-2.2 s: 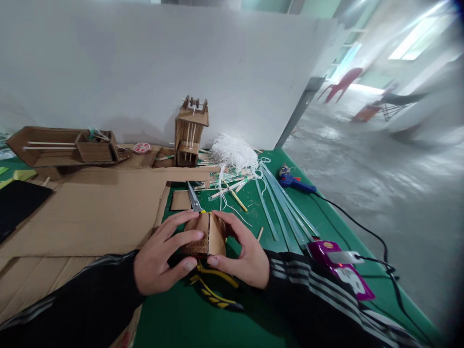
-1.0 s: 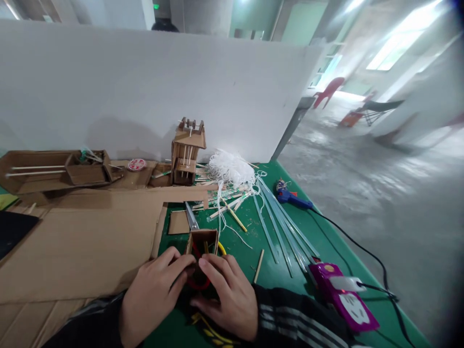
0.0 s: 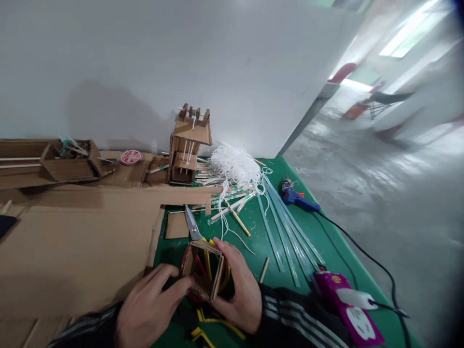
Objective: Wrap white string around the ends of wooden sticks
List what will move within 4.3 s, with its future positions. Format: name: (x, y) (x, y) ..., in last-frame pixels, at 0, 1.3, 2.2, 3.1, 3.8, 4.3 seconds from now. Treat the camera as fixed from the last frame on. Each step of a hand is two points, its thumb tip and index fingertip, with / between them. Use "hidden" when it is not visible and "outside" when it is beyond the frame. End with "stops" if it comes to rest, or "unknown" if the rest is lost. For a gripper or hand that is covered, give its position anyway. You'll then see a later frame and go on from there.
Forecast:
left hand: (182, 284)/(192, 281) (182, 290)/(192, 280) (185, 296)/(188, 272) (189, 297)/(190, 269) stops
right hand: (212, 288)/(217, 245) (208, 295)/(215, 248) (202, 314)/(219, 244) stops

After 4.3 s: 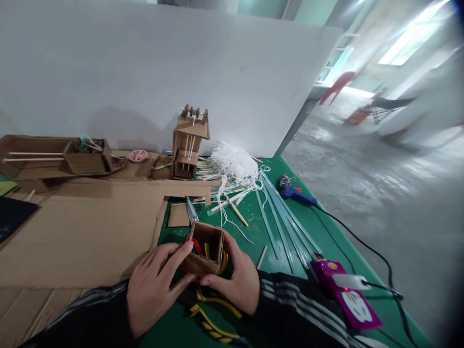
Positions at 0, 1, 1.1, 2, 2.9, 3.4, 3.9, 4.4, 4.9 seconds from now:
small open cardboard box: (204, 248) (206, 249) (206, 249) (207, 253) (205, 260) (204, 258) (201, 257) (199, 257) (199, 253)
left hand: (189, 268)/(190, 244) (182, 264)/(188, 247) (182, 263)/(187, 247) (183, 266)/(188, 251) (185, 277)/(183, 275) (185, 275)/(182, 271) (183, 265)/(177, 265) (182, 263)/(175, 267) (179, 272)/(173, 272)
right hand: (199, 281)/(214, 227) (202, 280)/(218, 225) (202, 280)/(218, 226) (205, 278)/(220, 228) (208, 288)/(215, 233) (207, 288)/(212, 232) (209, 286)/(217, 224) (213, 281)/(212, 229) (208, 279)/(214, 230)

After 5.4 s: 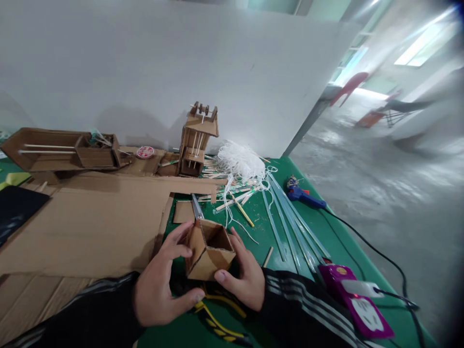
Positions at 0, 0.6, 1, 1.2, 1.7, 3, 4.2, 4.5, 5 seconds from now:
small open cardboard box: (210, 250) (200, 253) (202, 250) (200, 245) (171, 217) hidden (189, 219) stops
tangled bundle of white string: (241, 162) (241, 162) (241, 162) (241, 162) (237, 157) (230, 237) (225, 250) stops
wooden stick with string-wrapped end: hidden hidden hidden hidden hidden (220, 234) (240, 244) (239, 246) (238, 241)
left hand: (197, 283)/(192, 257) (190, 272)/(196, 257) (192, 268)/(199, 255) (191, 260)/(197, 248) (173, 237)/(162, 225) (210, 256)/(212, 222) (211, 253)/(207, 254) (210, 255)/(224, 254) (206, 259)/(214, 264)
right hand: (212, 275)/(215, 234) (211, 286)/(217, 229) (213, 276)/(214, 233) (215, 267)/(217, 230) (240, 168)/(248, 155) (248, 251)/(238, 227) (240, 248)/(243, 253) (238, 250)/(238, 252) (239, 244)/(238, 250)

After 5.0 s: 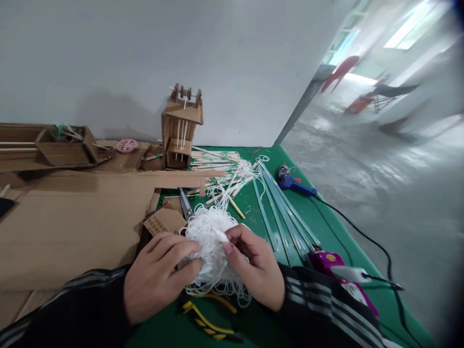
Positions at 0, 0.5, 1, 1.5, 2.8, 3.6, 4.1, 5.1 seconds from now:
wooden stick with string-wrapped end: (224, 239) (224, 247) (218, 272) (204, 312) (233, 250) (227, 259) (221, 260) (216, 259)
left hand: (190, 261)/(199, 265) (195, 255)/(185, 267) (200, 260)/(198, 250) (193, 255)/(192, 261) (204, 272)/(212, 261) (193, 272)/(204, 275) (194, 275)/(203, 280) (201, 277)/(204, 267)
right hand: (225, 242)/(224, 249) (224, 252)/(224, 254) (222, 277)/(217, 272) (212, 301)/(203, 299) (227, 257)/(220, 260) (224, 269)/(216, 262) (214, 276)/(214, 275) (217, 271)/(215, 262)

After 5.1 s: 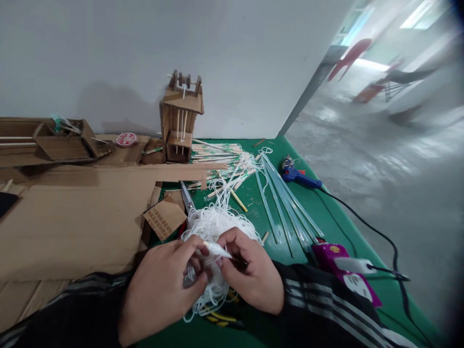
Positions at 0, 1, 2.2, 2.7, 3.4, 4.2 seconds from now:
wooden stick with string-wrapped end: (219, 250) (223, 250) (228, 240) (227, 239) (223, 244) (217, 245)
left hand: (204, 268)/(206, 258) (198, 252)/(197, 258) (203, 271)/(208, 272) (204, 267)/(209, 269) (200, 249)/(198, 253) (198, 256)/(207, 257)
right hand: (219, 262)/(218, 254) (218, 256)/(223, 267) (222, 244)/(227, 258) (222, 244)/(228, 258) (219, 250)/(226, 263) (215, 263)/(220, 262)

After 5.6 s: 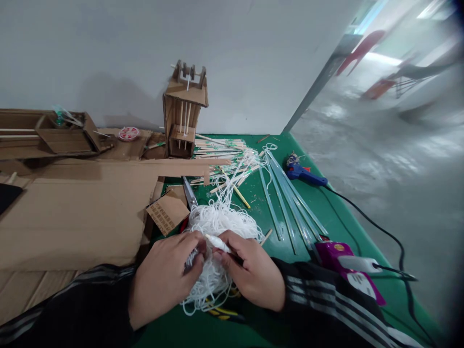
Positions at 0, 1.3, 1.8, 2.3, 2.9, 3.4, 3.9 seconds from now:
wooden stick with string-wrapped end: (219, 244) (224, 239) (232, 243) (229, 245) (224, 248) (225, 242) (230, 236)
left hand: (199, 252)/(203, 254) (199, 255)/(201, 248) (195, 277)/(215, 257) (196, 258)/(208, 255) (197, 251)/(202, 252) (192, 265)/(192, 259) (185, 250)/(183, 253)
right hand: (215, 249)/(213, 252) (217, 251)/(228, 254) (227, 250)/(228, 261) (224, 252)/(218, 259) (216, 267)/(220, 254) (217, 262)/(220, 245) (219, 254)/(225, 241)

